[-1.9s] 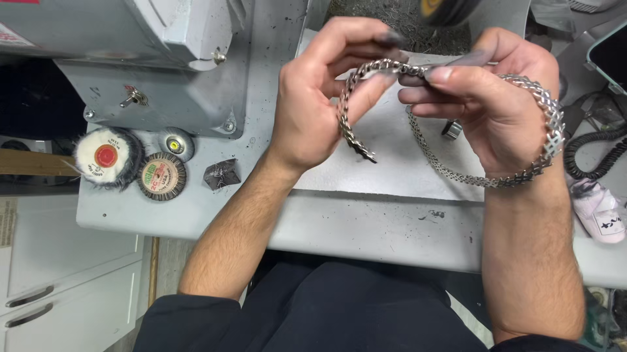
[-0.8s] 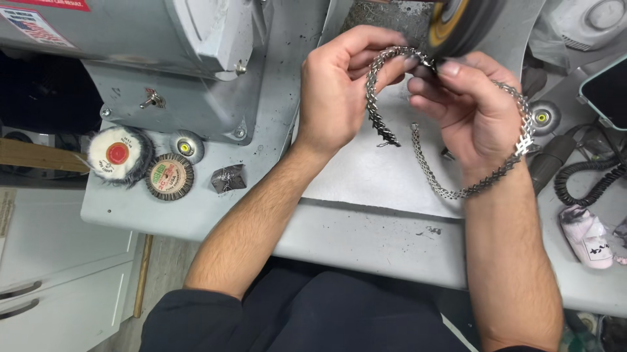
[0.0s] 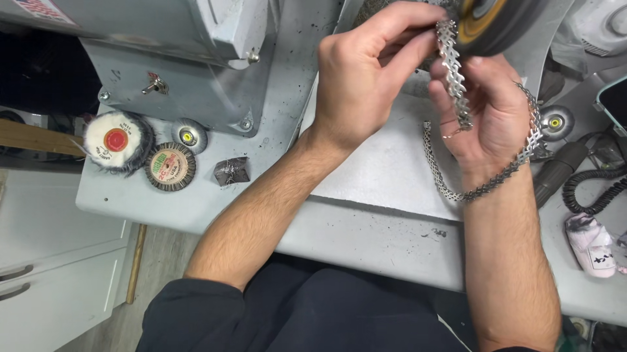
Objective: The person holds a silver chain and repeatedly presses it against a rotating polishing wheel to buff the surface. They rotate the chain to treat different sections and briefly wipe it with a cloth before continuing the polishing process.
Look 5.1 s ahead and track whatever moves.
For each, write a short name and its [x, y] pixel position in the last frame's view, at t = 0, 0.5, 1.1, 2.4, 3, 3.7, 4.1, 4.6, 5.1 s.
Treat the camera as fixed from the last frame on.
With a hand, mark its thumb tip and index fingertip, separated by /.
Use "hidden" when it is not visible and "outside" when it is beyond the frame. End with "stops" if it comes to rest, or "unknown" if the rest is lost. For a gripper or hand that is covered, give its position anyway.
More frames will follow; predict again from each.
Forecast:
silver link chain: [448, 44] [455, 50] [469, 73] [432, 110] [428, 119] [441, 90] [442, 76] [438, 56] [444, 51]
left hand: [437, 36]/[442, 20] [438, 42]/[443, 22] [431, 68]/[447, 47] [409, 113]/[419, 114] [382, 103]/[414, 94] [417, 79]/[408, 77] [424, 69]/[404, 70] [393, 63]/[429, 45] [424, 41]/[441, 30]
right hand: [470, 58]/[462, 52] [470, 61]/[465, 66] [484, 83]/[503, 90] [453, 110]/[491, 121] [444, 119]/[479, 126] [457, 104]/[471, 97] [451, 94]/[488, 100] [455, 68]/[455, 56] [464, 62]/[448, 47]

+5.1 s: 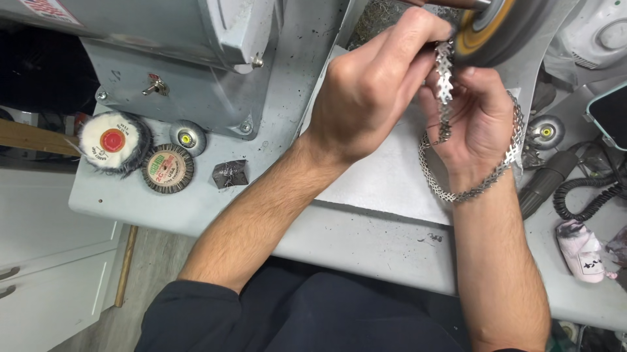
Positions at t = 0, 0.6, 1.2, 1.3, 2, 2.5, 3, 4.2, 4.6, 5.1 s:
silver link chain: [444, 59] [456, 56] [455, 65] [455, 67] [450, 53] [452, 56] [444, 69] [448, 81] [445, 109] [442, 85]
left hand: [426, 48]/[443, 39] [437, 39]/[455, 33] [428, 61]/[446, 50] [420, 61]/[441, 48] [435, 47]/[446, 17] [435, 46]/[449, 29] [408, 84]/[433, 53] [403, 81]/[429, 59] [390, 100]/[418, 87] [419, 84]/[429, 75]
right hand: [462, 70]/[447, 55] [467, 68]/[456, 52] [464, 85]/[472, 79] [469, 88]/[476, 85] [469, 70]/[461, 59] [467, 70]/[458, 60] [454, 81]/[470, 87] [469, 105]/[466, 87] [535, 75]/[476, 107] [447, 93]/[451, 80]

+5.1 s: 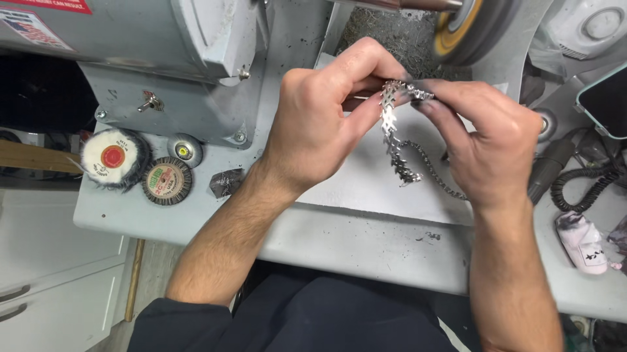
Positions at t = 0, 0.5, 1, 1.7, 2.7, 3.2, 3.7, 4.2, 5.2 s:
silver link chain: [413, 92] [416, 66] [425, 55] [422, 65] [430, 54] [429, 55] [427, 59] [420, 51] [427, 49]
left hand: [389, 93]/[395, 85] [404, 66]/[410, 53] [419, 49]/[421, 33] [411, 63]/[420, 43] [423, 49]/[420, 30] [425, 46]/[422, 32] [413, 55]/[404, 41] [416, 43]/[418, 25] [418, 42]/[419, 26]
right hand: [421, 98]/[425, 86] [428, 75]/[425, 69] [438, 60]/[424, 75] [433, 72]/[430, 78] [439, 67]/[421, 89] [442, 68]/[424, 87] [432, 81]/[437, 81] [434, 68]/[428, 78] [435, 59]/[420, 79]

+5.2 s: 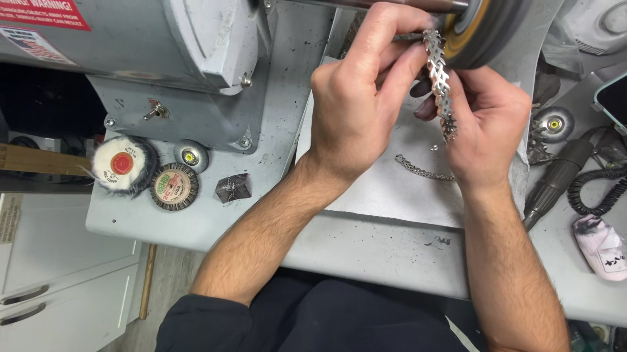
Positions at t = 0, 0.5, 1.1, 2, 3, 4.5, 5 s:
silver link chain: [434, 54] [407, 51] [405, 45] [429, 56] [414, 76] [430, 69] [435, 61]
left hand: [424, 48]/[425, 32] [399, 59]/[402, 41] [394, 48]/[397, 27] [414, 46]/[408, 15] [366, 92]/[386, 66] [422, 66]/[427, 52] [421, 57]/[425, 45]
right hand: [443, 63]/[428, 83] [430, 77]/[427, 102] [433, 78]/[431, 97] [445, 68]/[438, 94] [439, 94]/[432, 100] [442, 70]/[446, 67] [444, 62]/[436, 67]

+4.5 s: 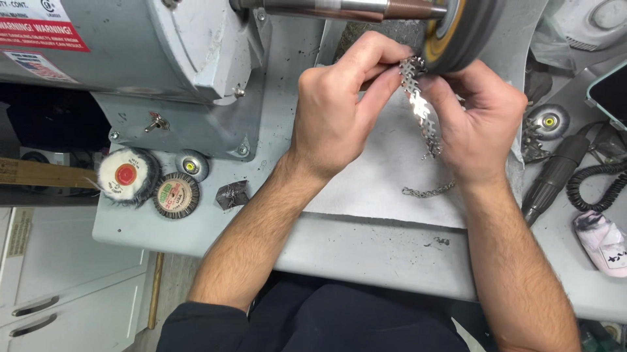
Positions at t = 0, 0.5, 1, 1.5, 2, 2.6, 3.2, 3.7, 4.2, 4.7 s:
silver link chain: [410, 74] [415, 66] [420, 67] [411, 72] [402, 94] [395, 66] [400, 61] [409, 64] [410, 61] [417, 61]
left hand: [400, 72]/[404, 59] [399, 64]/[401, 53] [400, 65]/[401, 52] [394, 72]/[394, 60] [396, 102]/[390, 83] [381, 74]/[389, 58] [395, 67]/[397, 50] [400, 70]/[397, 58] [397, 59]/[397, 39] [402, 55]/[401, 38]
right hand: [424, 74]/[428, 71] [425, 67]/[418, 72] [427, 65]/[423, 79] [429, 67]/[427, 70] [416, 106]/[430, 100] [425, 77]/[421, 79] [428, 75]/[432, 85] [431, 83]/[440, 84] [429, 74]/[428, 76] [428, 72]/[423, 88]

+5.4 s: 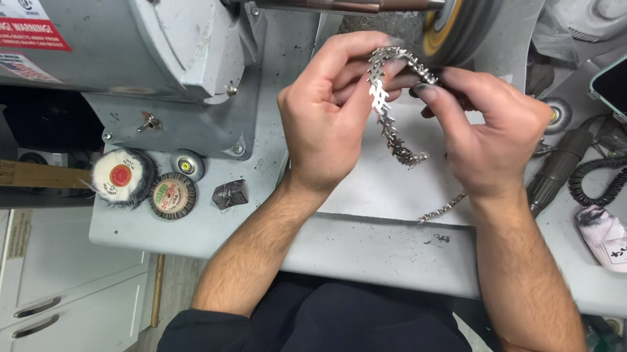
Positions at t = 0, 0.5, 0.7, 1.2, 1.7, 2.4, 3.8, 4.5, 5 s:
silver link chain: [411, 60] [409, 49] [408, 47] [410, 52] [401, 47] [408, 52] [402, 53] [412, 48] [410, 48]
left hand: [385, 67]/[389, 49] [395, 50]/[398, 28] [393, 49]/[396, 25] [398, 52]/[400, 32] [392, 45]/[391, 23] [392, 51]/[392, 29] [386, 57]/[376, 35] [397, 45]/[395, 19] [393, 46]/[392, 16]
right hand: [428, 81]/[436, 79] [434, 70]/[432, 80] [430, 70]/[428, 72] [432, 75]/[431, 81] [420, 65]/[430, 77] [422, 67]/[438, 84] [422, 79]/[428, 91] [428, 70]/[425, 80] [421, 68]/[422, 75]

